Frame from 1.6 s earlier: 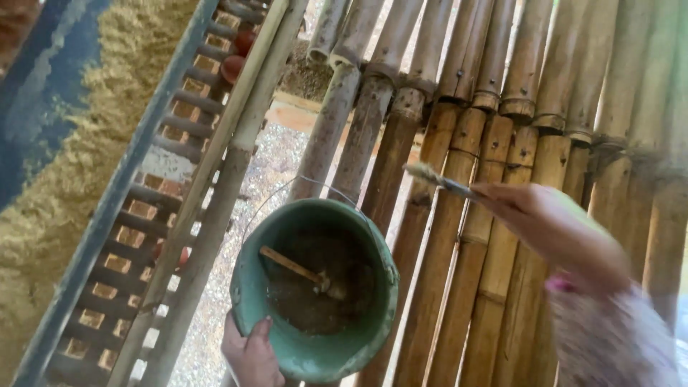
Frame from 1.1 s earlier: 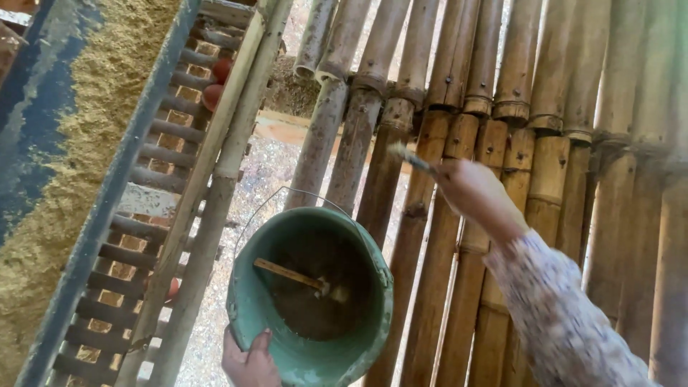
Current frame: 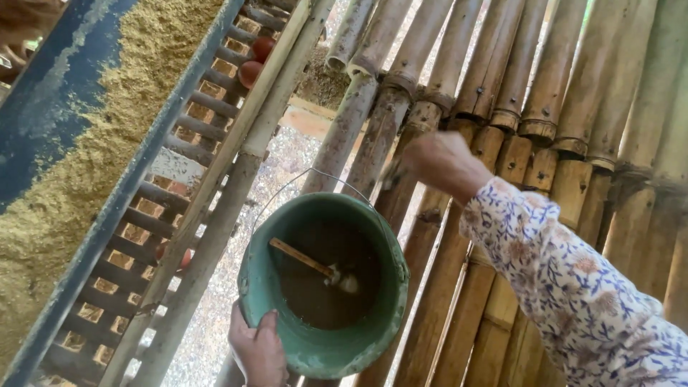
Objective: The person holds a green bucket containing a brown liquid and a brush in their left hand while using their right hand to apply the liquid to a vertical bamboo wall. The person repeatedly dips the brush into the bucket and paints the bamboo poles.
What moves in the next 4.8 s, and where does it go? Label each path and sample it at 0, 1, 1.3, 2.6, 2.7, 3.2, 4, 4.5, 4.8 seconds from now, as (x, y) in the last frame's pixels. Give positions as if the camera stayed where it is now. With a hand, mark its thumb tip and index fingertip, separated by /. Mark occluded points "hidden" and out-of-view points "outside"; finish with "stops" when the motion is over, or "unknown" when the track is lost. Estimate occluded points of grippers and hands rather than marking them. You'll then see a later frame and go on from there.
green plastic bucket: (323, 284) (309, 323) (303, 341) (281, 386) outside outside outside outside outside
paintbrush with pale bristles and dark handle: (393, 174) (391, 187) (407, 184) (416, 261) (404, 267) (399, 307) (377, 368) (374, 320) (337, 363)
left hand: (276, 309)/(261, 291) (261, 358)/(246, 331) (250, 380)/(239, 353) outside outside outside outside outside outside
right hand: (423, 143)/(429, 164) (415, 194)/(419, 198) (430, 196)/(415, 197) (432, 294)/(421, 279) (417, 301)/(414, 293) (416, 348)/(407, 321) outside/(390, 378) (399, 348)/(384, 332) (370, 372)/(347, 362)

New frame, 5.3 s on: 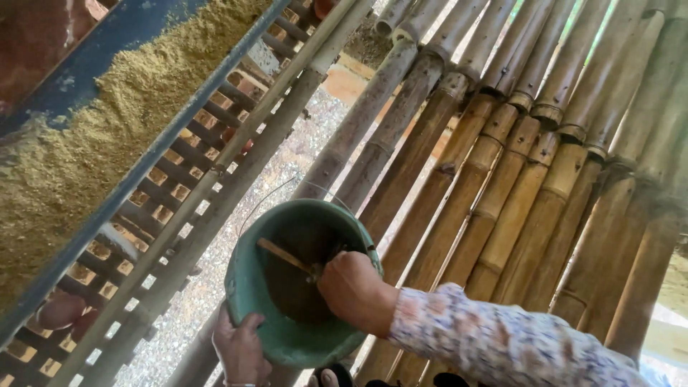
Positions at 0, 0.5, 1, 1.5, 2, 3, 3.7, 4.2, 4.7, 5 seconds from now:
green plastic bucket: (301, 283) (317, 255) (339, 224) (342, 219) (344, 212) stops
paintbrush with pale bristles and dark handle: (335, 256) (391, 235) (401, 136) (400, 145) (428, 96) (413, 94) (398, 97) (406, 96) (406, 101) (426, 99)
left hand: (261, 317)/(247, 294) (273, 281)/(266, 262) (294, 245)/(288, 229) (296, 235)/(287, 217) (299, 228)/(281, 212) (300, 229)/(270, 188) (400, 274)/(408, 216) stops
right hand: (338, 284)/(343, 294) (439, 260)/(411, 241) (417, 143)/(411, 154) (419, 146)/(413, 151) (435, 111)/(433, 120) (436, 110)/(424, 111) (416, 98)/(417, 109) (415, 100)/(420, 114) (425, 104)/(427, 118) (433, 111)/(430, 121)

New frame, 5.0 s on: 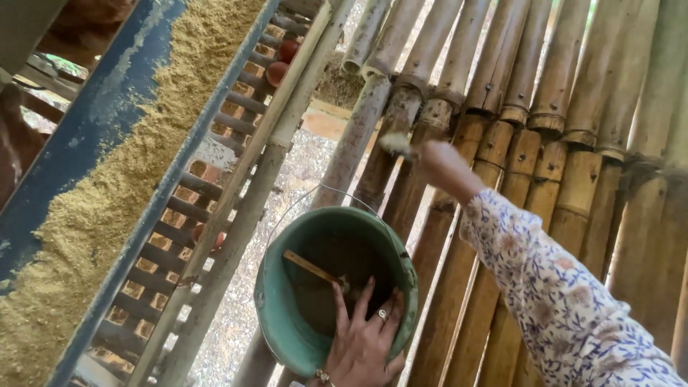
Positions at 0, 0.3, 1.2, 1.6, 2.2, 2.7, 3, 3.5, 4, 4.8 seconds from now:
green plastic bucket: (335, 292) (336, 292) (337, 292) (335, 291) (343, 279) (354, 238) (360, 231) (368, 216) (370, 210) (373, 205)
paintbrush with pale bristles and dark handle: (404, 148) (414, 145) (404, 154) (399, 216) (410, 169) (380, 216) (380, 200) (448, 92) (431, 88) (416, 89)
left hand: (408, 360)/(403, 293) (408, 360)/(403, 294) (405, 357)/(402, 293) (407, 355)/(401, 291) (393, 352)/(403, 297) (426, 286)/(415, 281) (440, 267)/(422, 251) (441, 253)/(430, 202) (444, 250)/(432, 199) (446, 238)/(436, 193)
right hand: (415, 161)/(414, 170) (427, 160)/(421, 167) (422, 177)/(417, 180) (398, 227)/(398, 228) (445, 172)/(452, 183) (407, 228)/(430, 233) (402, 223)/(416, 227) (479, 100)/(471, 102) (448, 101)/(441, 117) (439, 92)/(430, 96)

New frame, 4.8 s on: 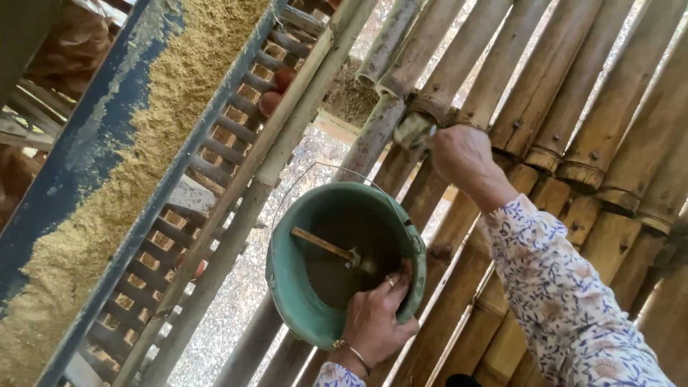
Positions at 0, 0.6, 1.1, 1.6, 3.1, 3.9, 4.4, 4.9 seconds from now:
paintbrush with pale bristles and dark handle: (419, 133) (399, 125) (397, 128) (408, 148) (430, 172) (418, 166) (430, 131) (395, 159)
right hand: (443, 141)/(434, 143) (415, 109)/(421, 129) (426, 121)/(425, 136) (438, 159)/(434, 171) (436, 189)/(431, 182) (440, 172)/(434, 169) (451, 158)/(436, 147) (423, 154)/(421, 171)

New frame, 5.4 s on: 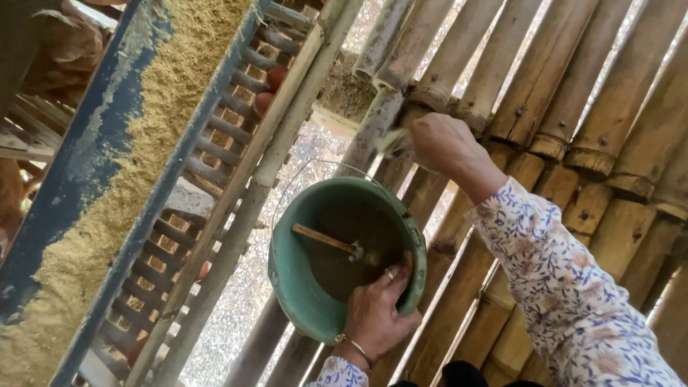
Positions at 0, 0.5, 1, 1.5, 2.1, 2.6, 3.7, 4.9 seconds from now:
green plastic bucket: (347, 259) (348, 260) (347, 259) (347, 259) (347, 259) (346, 258) (347, 259) (333, 280)
paintbrush with pale bristles and dark handle: (399, 142) (412, 163) (423, 206) (435, 131) (417, 165) (417, 144) (412, 121) (419, 162)
left hand: (415, 308)/(416, 257) (415, 309)/(414, 253) (416, 309)/(417, 262) (416, 310)/(414, 258) (416, 310)/(415, 257) (415, 309)/(416, 266) (417, 310)/(416, 256) (412, 305)/(390, 271)
right hand: (421, 145)/(422, 160) (438, 182)/(422, 178) (423, 209)/(417, 207) (448, 164)/(439, 153) (428, 178)/(420, 188) (432, 179)/(421, 177) (433, 130)/(431, 143) (430, 193)/(425, 185)

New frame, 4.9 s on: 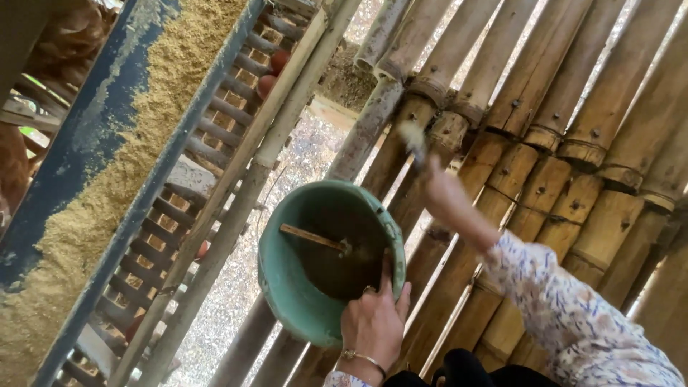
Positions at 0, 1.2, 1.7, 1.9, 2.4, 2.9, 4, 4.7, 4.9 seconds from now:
green plastic bucket: (332, 262) (303, 317) (303, 316) (304, 316) (302, 319) (304, 319) (303, 317) (304, 317) (308, 312)
paintbrush with pale bristles and dark handle: (418, 151) (405, 154) (393, 206) (382, 218) (377, 221) (390, 213) (400, 185) (352, 229) (313, 290)
left hand: (409, 287)/(387, 255) (384, 331)/(358, 294) (384, 331)/(360, 292) (384, 331)/(359, 295) (385, 331)/(361, 294) (385, 332)/(360, 299) (384, 332)/(358, 295) (386, 332)/(361, 295) (384, 339)/(366, 356)
right hand: (429, 181)/(423, 174) (426, 191)/(419, 193) (395, 243)/(393, 227) (391, 239)/(387, 232) (394, 239)/(386, 234) (419, 231)/(403, 225) (416, 211)/(409, 207) (400, 258)/(379, 255) (342, 315)/(342, 315)

